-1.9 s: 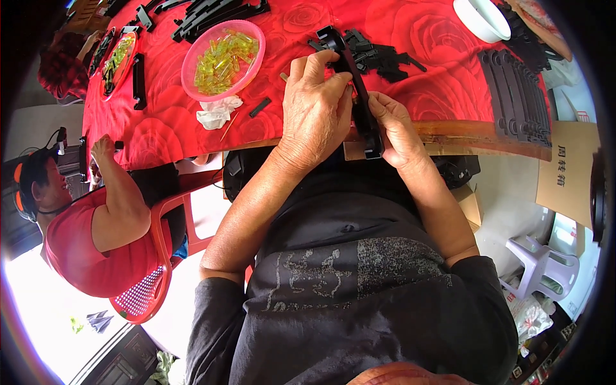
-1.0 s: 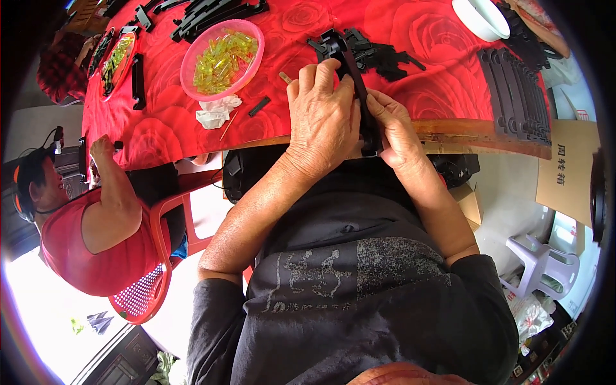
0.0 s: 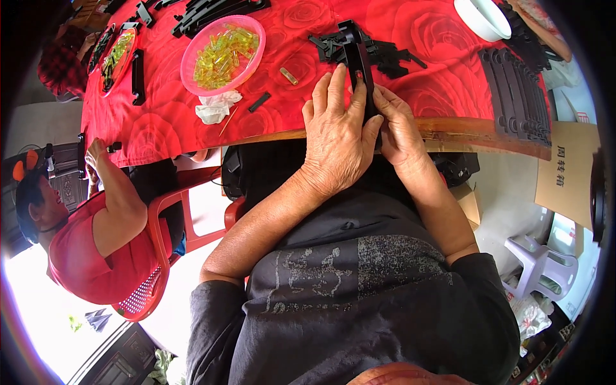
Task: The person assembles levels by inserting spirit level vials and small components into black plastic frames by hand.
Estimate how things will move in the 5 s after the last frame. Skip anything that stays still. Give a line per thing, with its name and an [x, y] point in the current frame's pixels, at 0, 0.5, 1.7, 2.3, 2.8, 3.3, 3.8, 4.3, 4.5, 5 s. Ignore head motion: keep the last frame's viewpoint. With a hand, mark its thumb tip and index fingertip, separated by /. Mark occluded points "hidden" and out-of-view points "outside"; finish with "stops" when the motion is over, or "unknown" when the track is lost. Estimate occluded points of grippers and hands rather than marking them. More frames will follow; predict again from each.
black plastic level frame with vial: [364, 85] [364, 84] [363, 85] [367, 86] [362, 83] [368, 96] [368, 97] [367, 98] [370, 97] [374, 97]
left hand: [374, 123]/[360, 83] [366, 109]/[359, 75] [378, 119]/[356, 75] [377, 119]/[361, 75] [356, 103]/[350, 78] [355, 112]/[359, 85] [359, 114]/[355, 111] [358, 113]/[356, 111] [362, 114]/[355, 100] [372, 135]/[374, 91]
right hand: [375, 90]/[360, 83] [373, 92]/[363, 85] [374, 92]/[365, 83] [376, 91]/[367, 84] [374, 94]/[362, 82] [386, 85]/[375, 87] [385, 88]/[375, 94] [382, 85]/[375, 98] [384, 87]/[376, 98] [392, 85]/[378, 86]

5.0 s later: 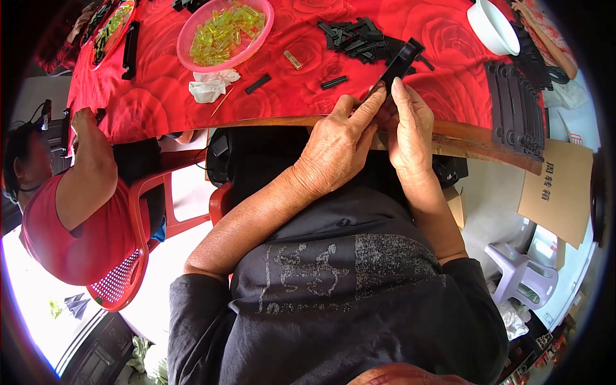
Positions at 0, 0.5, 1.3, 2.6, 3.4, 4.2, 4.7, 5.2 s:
black plastic level frame with vial: [379, 91] [378, 91] [375, 96] [374, 96] [372, 98] [374, 97] [360, 100] [358, 102]
left hand: [373, 130]/[381, 86] [368, 137]/[376, 87] [362, 140]/[368, 95] [362, 139]/[365, 105] [359, 138]/[361, 115] [367, 130]/[355, 105] [351, 112]/[349, 115] [348, 113]/[348, 104]
right hand: [399, 82]/[384, 81] [394, 81]/[383, 87] [384, 88]/[379, 81] [387, 85]/[383, 80] [380, 89]/[380, 81] [388, 83]/[382, 77] [370, 94]/[374, 79] [367, 94]/[376, 82]

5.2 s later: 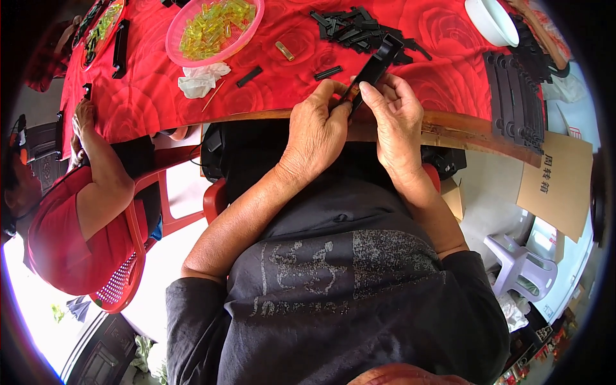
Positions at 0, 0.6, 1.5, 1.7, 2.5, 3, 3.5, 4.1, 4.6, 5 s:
black plastic level frame with vial: [353, 92] [336, 105] [344, 82] [336, 77] [341, 77] [340, 79] [344, 80] [340, 83] [340, 84] [351, 97]
left hand: [343, 104]/[343, 95] [326, 109]/[332, 94] [340, 90]/[315, 76] [340, 86]/[325, 73] [343, 75]/[336, 73] [340, 79]/[332, 78] [346, 90]/[337, 80] [341, 94]/[332, 94] [344, 96]/[329, 84] [333, 87]/[339, 49]
right hand: [362, 84]/[371, 72] [368, 84]/[377, 65] [356, 90]/[354, 88] [346, 92]/[343, 91] [353, 93]/[348, 78] [351, 98]/[344, 85] [359, 93]/[348, 86] [349, 96]/[343, 78] [357, 89]/[345, 72] [368, 81]/[339, 81]

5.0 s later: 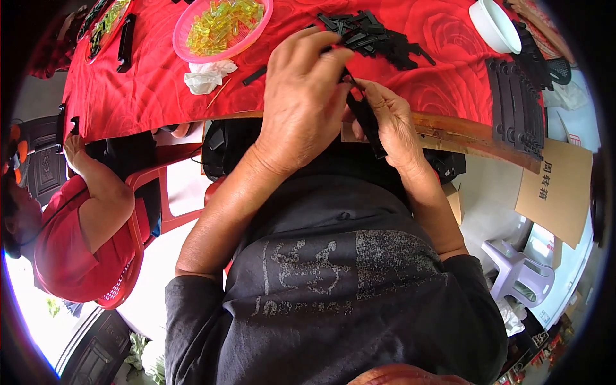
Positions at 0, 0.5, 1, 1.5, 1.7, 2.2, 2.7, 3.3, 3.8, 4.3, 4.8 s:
black plastic level frame with vial: [356, 98] [326, 105] [338, 108] [343, 114] [350, 112] [354, 117] [349, 119] [345, 115] [350, 114] [355, 115] [357, 115]
left hand: [339, 87]/[346, 51] [319, 102]/[324, 92] [340, 109]/[337, 103] [346, 113]/[341, 109] [336, 119]/[336, 111] [344, 128]/[344, 120] [337, 126]/[336, 122] [341, 115]/[333, 114] [358, 119]/[343, 96] [345, 136]/[360, 112] [350, 141]/[363, 113]
right hand: [373, 83]/[345, 83] [380, 87]/[347, 94] [386, 88]/[365, 85] [385, 85]/[370, 87] [396, 81]/[375, 84] [401, 76]/[366, 83] [401, 83]/[367, 86] [400, 85]/[364, 84] [402, 87]/[370, 83] [404, 82]/[377, 85] [404, 81]/[378, 87]

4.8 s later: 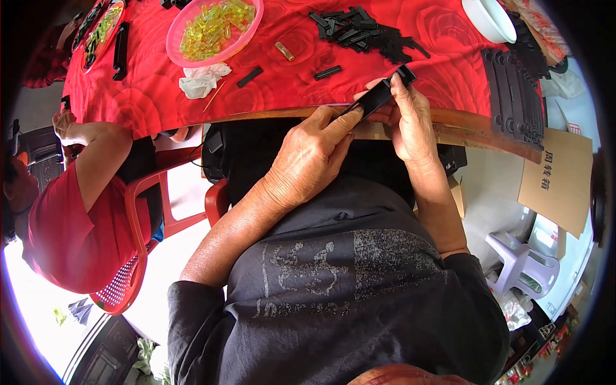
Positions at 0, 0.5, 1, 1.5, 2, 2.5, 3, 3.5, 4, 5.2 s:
black plastic level frame with vial: [354, 113] [359, 114] [364, 113] [364, 114] [364, 113] [369, 108] [361, 103] [369, 100] [393, 95] [389, 85]
left hand: [347, 138]/[359, 110] [351, 141]/[360, 111] [349, 148]/[358, 121] [352, 150]/[365, 116] [349, 147]/[362, 113] [351, 145]/[357, 118] [351, 139]/[347, 116] [355, 141]/[360, 113] [364, 151]/[361, 110] [322, 82]/[312, 79]

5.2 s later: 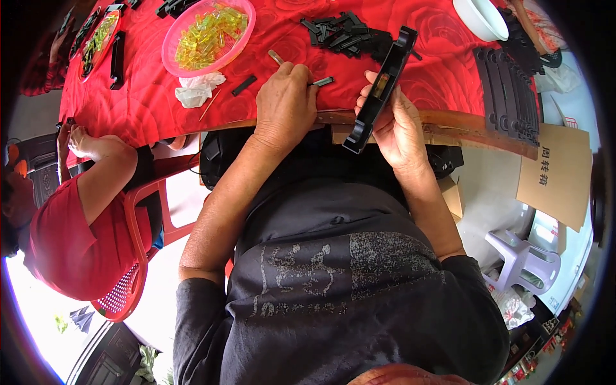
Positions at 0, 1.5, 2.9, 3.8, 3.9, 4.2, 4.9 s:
small black plastic insert strip: [321, 83] hidden hidden [304, 90] [304, 90] [317, 92] [348, 110]
left hand: [315, 87]/[305, 85] [308, 105]/[309, 97] [299, 103]/[295, 99] [304, 108]/[303, 101] [303, 108]/[303, 101] [307, 107]/[311, 97] [340, 132]/[349, 120]

